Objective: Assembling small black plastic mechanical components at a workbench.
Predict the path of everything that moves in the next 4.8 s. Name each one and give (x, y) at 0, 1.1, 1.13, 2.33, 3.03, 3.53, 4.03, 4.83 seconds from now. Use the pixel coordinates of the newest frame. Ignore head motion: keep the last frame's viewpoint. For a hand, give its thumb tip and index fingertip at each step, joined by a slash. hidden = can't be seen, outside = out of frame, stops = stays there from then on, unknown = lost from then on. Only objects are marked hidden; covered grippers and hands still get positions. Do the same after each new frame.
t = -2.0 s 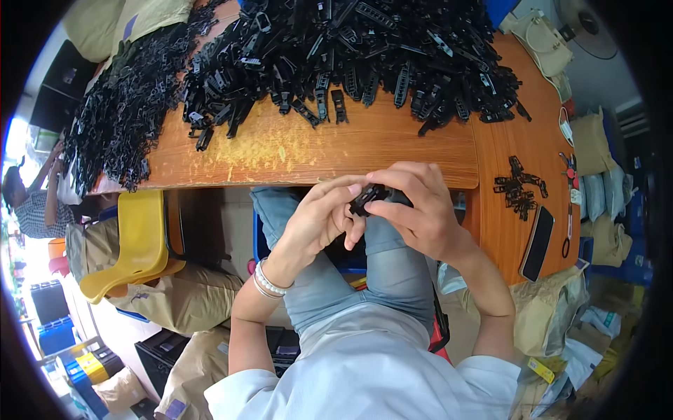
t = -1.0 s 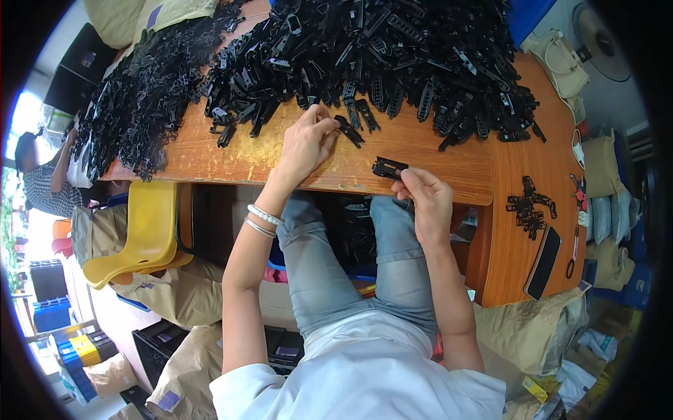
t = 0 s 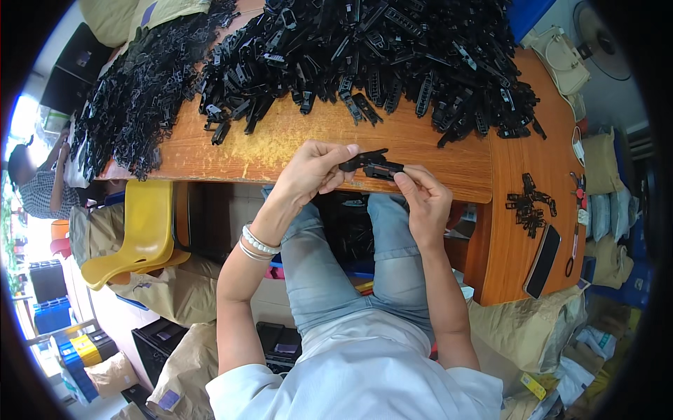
black plastic latch frame: (384, 171) (377, 180) (378, 180) (369, 203) hidden hidden hidden hidden
black plastic latch frame: hidden hidden hidden hidden hidden (319, 120) (371, 173) (398, 209)
left hand: (351, 144)/(357, 160) (311, 97)/(300, 91) (311, 100)/(299, 94) (361, 220)/(363, 184) (311, 96)/(303, 98) (316, 129)/(312, 125) (377, 184)/(379, 157) (385, 201)/(411, 185)
right hand: (397, 176)/(394, 171) (394, 188)/(391, 172) (395, 188)/(392, 172) (377, 202)/(377, 177) (403, 223)/(399, 211) (532, 183)/(535, 181) (492, 163)/(491, 159) (423, 212)/(417, 205)

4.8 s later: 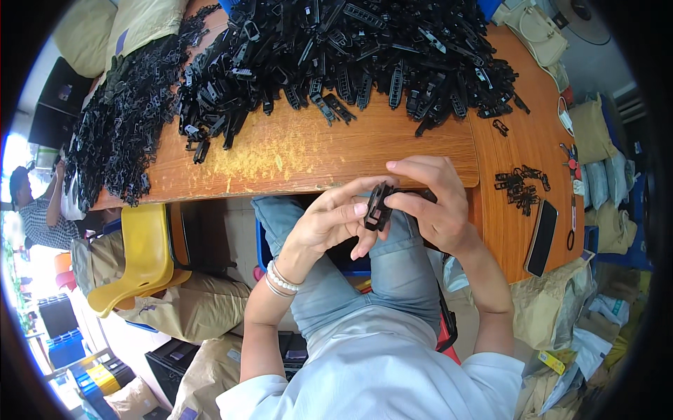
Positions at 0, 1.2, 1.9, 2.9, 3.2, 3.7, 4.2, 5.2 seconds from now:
black plastic latch frame: (377, 206) (374, 167) (355, 179) (364, 181) (359, 184) (345, 189) (351, 194) hidden
black plastic latch lever: (339, 108) (347, 170) (342, 174) hidden hidden hidden hidden hidden
black plastic latch base bar: hidden hidden hidden hidden hidden (340, 159) (344, 181) hidden
left hand: (362, 199)/(389, 179) (350, 182)/(345, 162) (358, 177)/(360, 176) (298, 105)/(296, 96) (299, 109)/(296, 98) (331, 160)/(334, 157) (348, 205)/(347, 170) (294, 114)/(295, 103)
right hand: (403, 205)/(396, 199) (387, 170)/(379, 173) (371, 186)/(365, 182) (381, 187)/(375, 173) (375, 190)/(368, 177) (364, 191)/(358, 175) (369, 189)/(365, 168) (488, 203)/(487, 198)

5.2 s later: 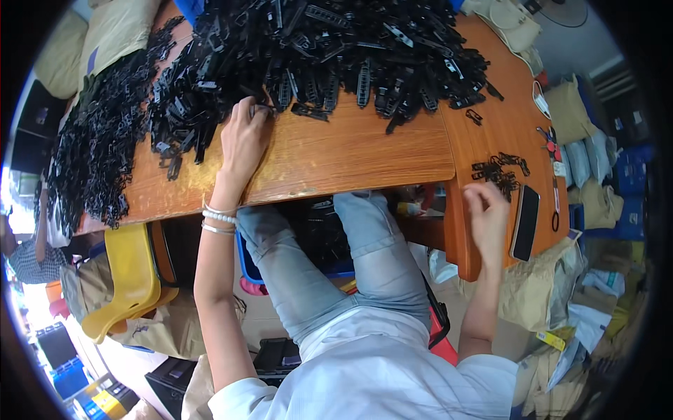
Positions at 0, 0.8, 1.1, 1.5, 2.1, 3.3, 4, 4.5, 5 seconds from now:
black plastic latch frame: hidden (360, 186) (355, 190) (357, 192) (367, 163) (343, 174) (344, 181) (322, 179) (320, 175)
black plastic latch lever: (309, 111) (309, 111) (309, 111) (309, 111) (317, 112) (332, 171) hidden hidden hidden
black plastic latch base bar: hidden hidden hidden hidden hidden hidden hidden (305, 148) (300, 161)
small black plastic clip: hidden (393, 177) (366, 197) hidden hidden hidden hidden hidden hidden
left hand: (263, 123)/(263, 112) (352, 195)/(357, 163) (352, 203)/(349, 169) (360, 201)/(353, 171) (303, 121)/(303, 113) (345, 171)/(344, 179) (286, 118)/(286, 107) (293, 142)/(302, 143) (320, 187)/(313, 161)
right hand: (467, 195)/(466, 190) (409, 176)/(408, 172) (373, 190)/(374, 186) (362, 189)/(367, 188) (381, 168)/(374, 165) (359, 179)/(357, 167) (361, 184)/(356, 176) (339, 180)/(336, 170) (336, 179)/(334, 170)

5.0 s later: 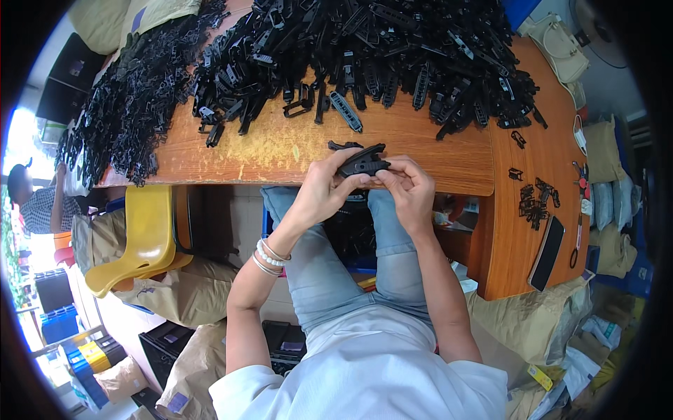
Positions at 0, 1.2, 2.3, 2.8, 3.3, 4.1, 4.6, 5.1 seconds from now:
black plastic latch frame: (294, 109) (277, 123) (374, 173) (378, 181) (407, 167) (385, 148) (382, 151) (372, 168)
black plastic latch base bar: hidden hidden hidden hidden hidden (380, 122) (385, 140) (385, 140)
left hand: (363, 178)/(360, 152) (282, 123)/(277, 125) (367, 187)/(365, 155) (364, 187)/(365, 158) (367, 39)/(356, 37) (358, 135)/(364, 149) (356, 133)/(363, 160) (383, 176)/(379, 174)
right hand: (380, 174)/(380, 164) (499, 184)/(498, 178) (387, 203)/(393, 175) (390, 200)/(392, 183) (415, 177)/(413, 173) (398, 153)/(393, 147) (394, 154)/(389, 151) (388, 175)/(388, 160)

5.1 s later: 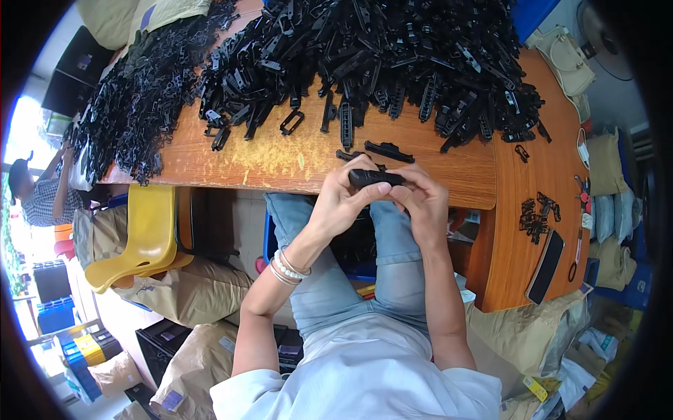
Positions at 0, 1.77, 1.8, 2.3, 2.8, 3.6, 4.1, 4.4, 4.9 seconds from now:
black plastic latch frame: (375, 178) (369, 213) (370, 213) hidden hidden hidden hidden hidden hidden
black plastic latch frame: (291, 122) (291, 122) (291, 122) (293, 118) (342, 170) (371, 221) (366, 226) (382, 198) (394, 217)
small black plastic clip: (522, 153) (522, 153) (522, 153) (522, 153) (514, 152) (375, 243) hidden hidden hidden
left hand: (386, 186)/(382, 184) (369, 231)/(374, 200) (364, 228)/(369, 199) (291, 123)/(286, 119) (346, 183)/(348, 158) (361, 211)/(384, 194) (361, 212)/(384, 208) (362, 181)/(372, 179) (360, 61)/(358, 56)
right hand: (391, 185)/(391, 170) (389, 211)/(390, 191) (388, 215)/(386, 196) (450, 215)/(445, 209) (514, 157)/(517, 154) (397, 233)/(389, 228) (385, 230)/(382, 219) (393, 218)/(395, 202) (404, 222)/(404, 217)

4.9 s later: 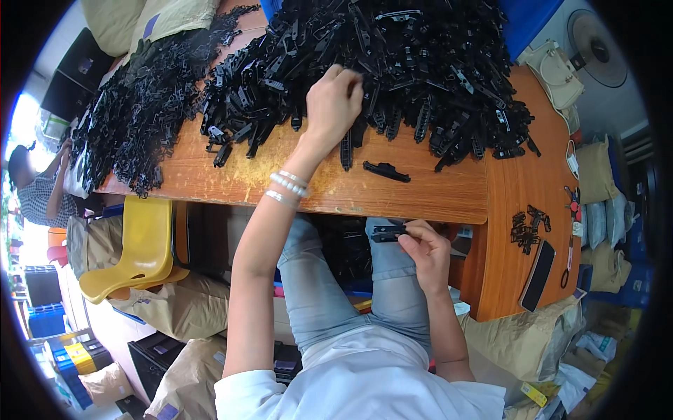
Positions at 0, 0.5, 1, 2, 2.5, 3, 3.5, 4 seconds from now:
black plastic latch frame: (390, 233) (415, 201) (403, 207) (389, 215) (358, 227) (373, 221) (351, 236) (360, 235)
black plastic latch lever: hidden (367, 91) (376, 195) (376, 213) hidden hidden hidden hidden
left hand: (359, 83)/(357, 78) (374, 90)/(371, 91) (367, 206)/(373, 200) (372, 223)/(377, 218) (374, 237)/(372, 229) (251, 156)/(249, 152) (335, 222)/(346, 211) (355, 246)/(350, 212)
right hand: (400, 238)/(399, 233) (422, 216)/(417, 207) (416, 209)/(410, 206) (406, 217)/(403, 216) (376, 239)/(378, 219) (388, 228)/(386, 214) (368, 239)/(365, 222) (372, 235)/(378, 208)

